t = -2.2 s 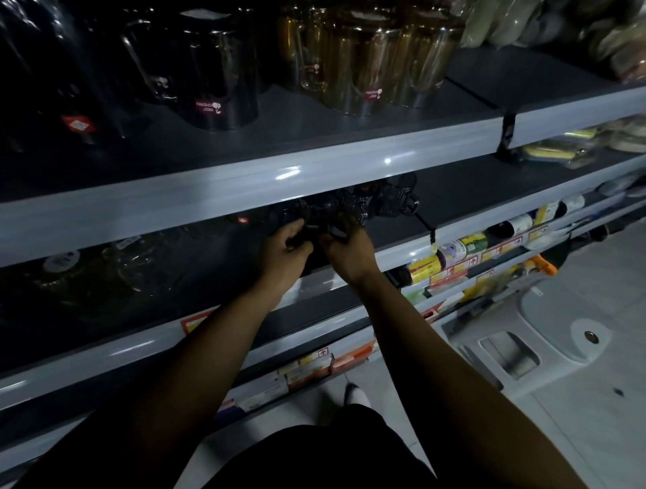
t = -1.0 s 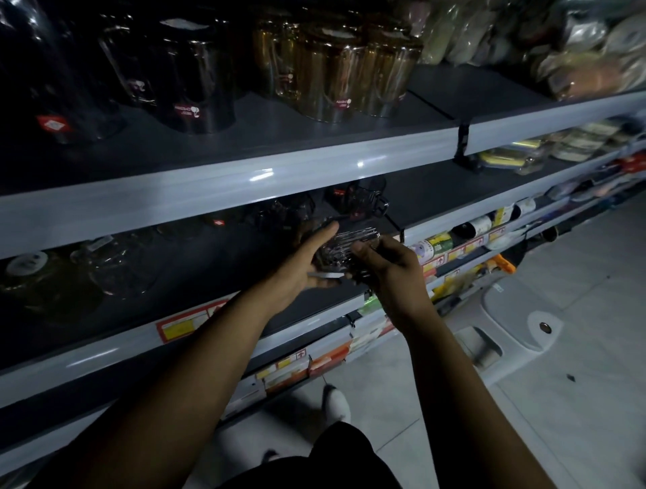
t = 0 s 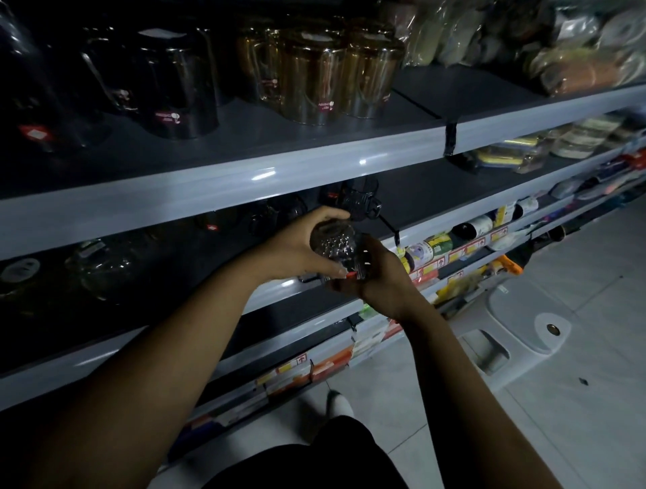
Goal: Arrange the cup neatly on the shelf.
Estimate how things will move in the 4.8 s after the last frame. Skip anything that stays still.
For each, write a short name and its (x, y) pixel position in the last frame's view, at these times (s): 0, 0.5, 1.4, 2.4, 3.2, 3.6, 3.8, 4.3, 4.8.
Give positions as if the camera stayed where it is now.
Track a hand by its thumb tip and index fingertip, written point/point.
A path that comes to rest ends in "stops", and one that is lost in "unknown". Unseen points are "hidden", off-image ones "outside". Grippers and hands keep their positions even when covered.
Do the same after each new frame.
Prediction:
smoky textured glass mug: (338, 249) (347, 222) (331, 216) (328, 213) stops
smoky textured glass mug: (354, 200) (354, 200) (354, 200) (354, 200) (371, 202) (391, 209) (392, 223) (406, 213) (422, 216)
left hand: (343, 275)/(349, 220) (293, 245)/(274, 222) (296, 253)/(272, 226) (288, 250)/(272, 228) (323, 247)/(321, 237) (359, 239)/(344, 220) (385, 229)/(370, 222) (393, 213)/(382, 206) (406, 220)/(403, 217)
right hand: (329, 286)/(343, 240) (329, 245)/(361, 221) (313, 238)/(352, 224) (326, 227)/(334, 216) (380, 208)/(376, 215) (418, 215)/(404, 220) (417, 223)/(408, 230) (418, 235)/(412, 233) (416, 217)/(410, 208)

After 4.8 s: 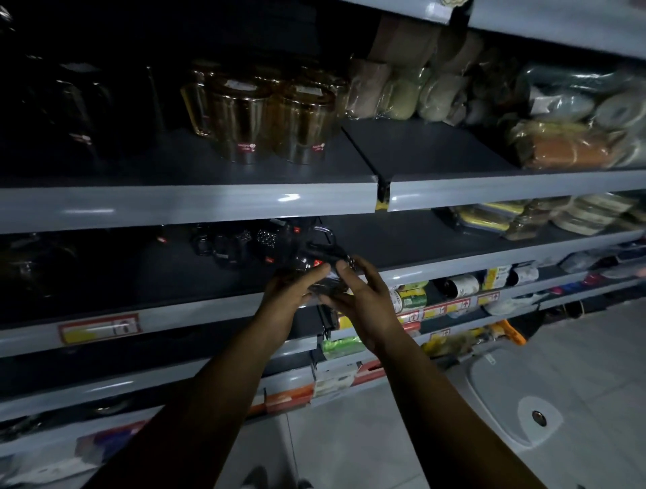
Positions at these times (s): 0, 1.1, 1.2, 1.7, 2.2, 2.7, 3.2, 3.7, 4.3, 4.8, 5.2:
smoky textured glass mug: (323, 268) (324, 242) (324, 242) (313, 240) (314, 239) (312, 238) (311, 238) (311, 238) (311, 238) hidden hidden
left hand: (327, 268)/(329, 264) (233, 268)/(228, 254) (234, 267)/(229, 252) (234, 269)/(219, 248) (231, 271)/(221, 247) (231, 273)/(226, 248) (200, 303)/(191, 280) (61, 430)/(29, 395) outside outside outside
right hand: (339, 267)/(342, 257) (324, 252)/(345, 236) (335, 259)/(337, 252) (333, 260)/(329, 245) (333, 262)/(329, 246) (318, 262)/(318, 255) (256, 295)/(258, 275) (110, 385)/(116, 344) outside outside (9, 385)/(15, 364)

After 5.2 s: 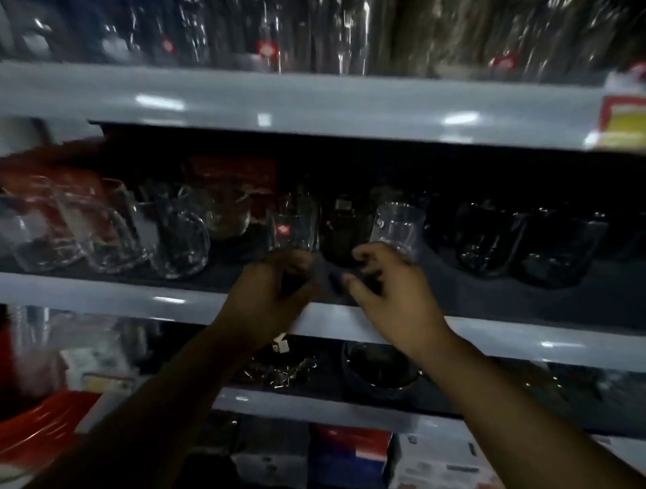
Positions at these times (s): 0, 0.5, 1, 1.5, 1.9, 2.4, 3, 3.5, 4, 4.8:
small clear glass with red sticker: (292, 228) (292, 228) (293, 229) (297, 229) (292, 232) (270, 247) (305, 240) (292, 246) (294, 257) (308, 243)
left hand: (320, 284)/(321, 261) (311, 282)/(303, 265) (314, 247)/(276, 232) (321, 237)/(282, 210) (320, 230)/(285, 217) (296, 226)/(276, 225) (280, 196)/(309, 218) (269, 257)/(294, 259) (255, 273)/(256, 277) (298, 259)/(289, 255)
right hand: (345, 278)/(351, 253) (333, 273)/(343, 246) (325, 267)/(333, 242) (344, 248)/(349, 238) (328, 263)/(342, 237) (319, 278)/(331, 243) (300, 256)/(316, 203) (284, 253)/(276, 211) (320, 266)/(318, 241) (319, 264)/(319, 225)

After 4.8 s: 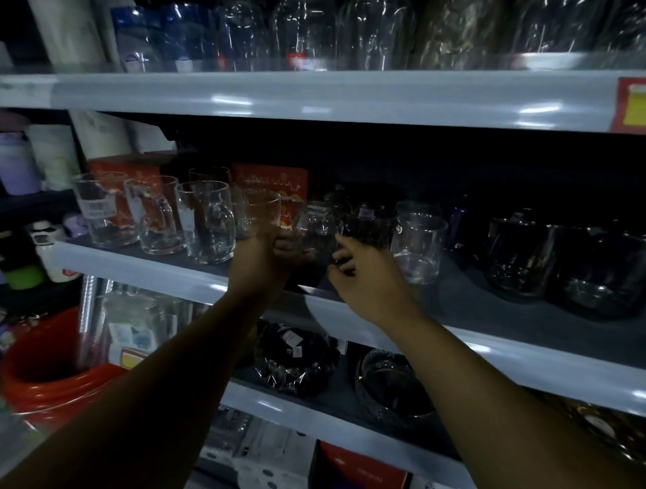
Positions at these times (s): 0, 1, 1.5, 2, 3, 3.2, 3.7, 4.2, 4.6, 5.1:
dark brown glass cup: (367, 226) (359, 246) (320, 284) (344, 322) (358, 240) (362, 236) (362, 240) (364, 239) (363, 237) (372, 234)
left hand: (312, 256)/(303, 250) (297, 273)/(302, 266) (311, 243)/(365, 294) (360, 305)/(344, 288) (317, 250)/(294, 226) (326, 249)/(286, 225) (326, 245)/(293, 231) (327, 246)/(293, 229) (328, 247)/(294, 231) (331, 231)/(321, 220)
right hand: (331, 263)/(336, 226) (351, 229)/(363, 237) (357, 292)/(346, 299) (357, 406)/(359, 270) (335, 263)/(371, 243) (334, 261)/(375, 246) (345, 256)/(381, 249) (356, 252)/(395, 244) (359, 251)/(388, 250) (418, 254)/(422, 255)

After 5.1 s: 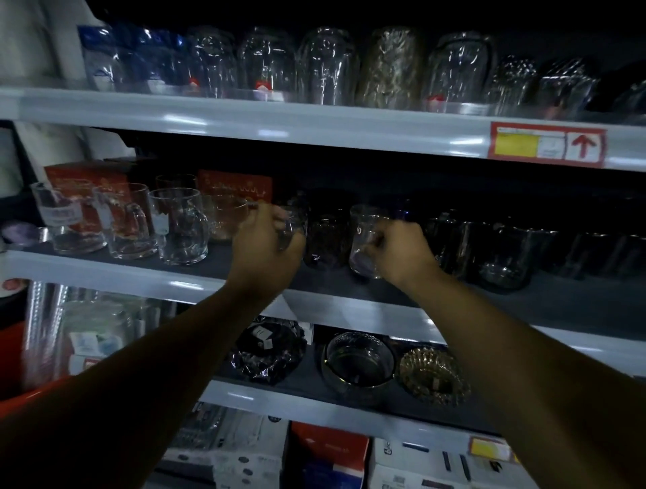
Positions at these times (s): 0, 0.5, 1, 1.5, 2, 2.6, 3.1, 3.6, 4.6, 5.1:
clear glass with white logo: (369, 245) (384, 237) (381, 244) (379, 251) (377, 249) (371, 246) (384, 241) stops
dark faceted glass tumbler: (448, 245) (448, 245) (448, 245) (448, 245) (448, 245) (448, 245) (448, 245) (454, 241) (452, 251) (448, 261)
left hand: (297, 231)/(287, 222) (377, 212)/(386, 250) (386, 227)/(376, 226) (359, 242)/(340, 247) (335, 256)/(307, 235) (334, 256)/(305, 245) (359, 267)/(350, 248) (442, 277)/(432, 251) (478, 278)/(450, 225) (492, 249)/(461, 236)
right hand: (369, 248)/(372, 250) (389, 244)/(397, 250) (390, 267)/(409, 218) (362, 267)/(387, 243) (366, 268)/(388, 252) (366, 261)/(379, 247) (395, 269)/(401, 247) (443, 244)/(449, 222) (508, 250)/(504, 252) (445, 298)/(464, 233)

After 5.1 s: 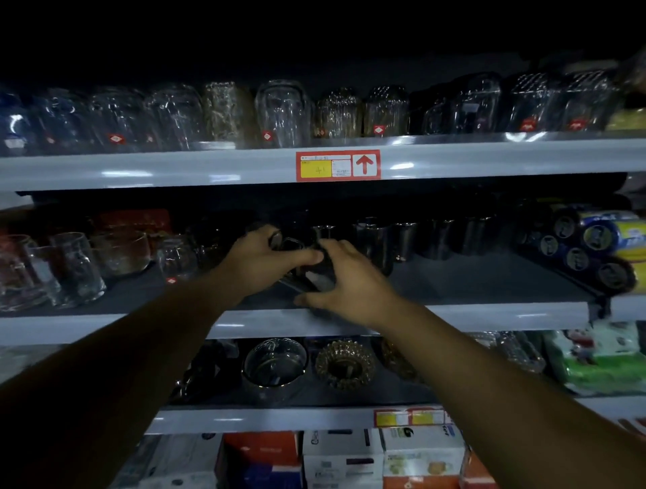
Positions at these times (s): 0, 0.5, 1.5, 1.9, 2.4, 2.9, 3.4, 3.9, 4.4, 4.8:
dark faceted glass tumbler: (303, 266) (321, 260) (323, 262) (322, 260) (322, 258) (322, 258) (326, 255) stops
smoky gray glass cup: (371, 245) (371, 245) (371, 245) (371, 245) (371, 245) (371, 245) (371, 245) (373, 243) (380, 251) (365, 279)
left hand: (322, 252)/(304, 244) (289, 264)/(295, 253) (308, 286)/(302, 247) (299, 286)/(300, 253) (295, 287)/(295, 253) (298, 285)/(303, 249) (322, 269)/(305, 247) (315, 272)/(305, 256) (312, 283)/(308, 269) (339, 256)/(341, 284)
right hand: (294, 299)/(316, 240) (313, 278)/(330, 250) (315, 276)/(339, 245) (323, 271)/(342, 252) (330, 270)/(349, 244) (330, 267)/(346, 248) (337, 269)/(347, 255) (360, 240)/(370, 220) (375, 239)/(382, 243) (386, 266)/(392, 281)

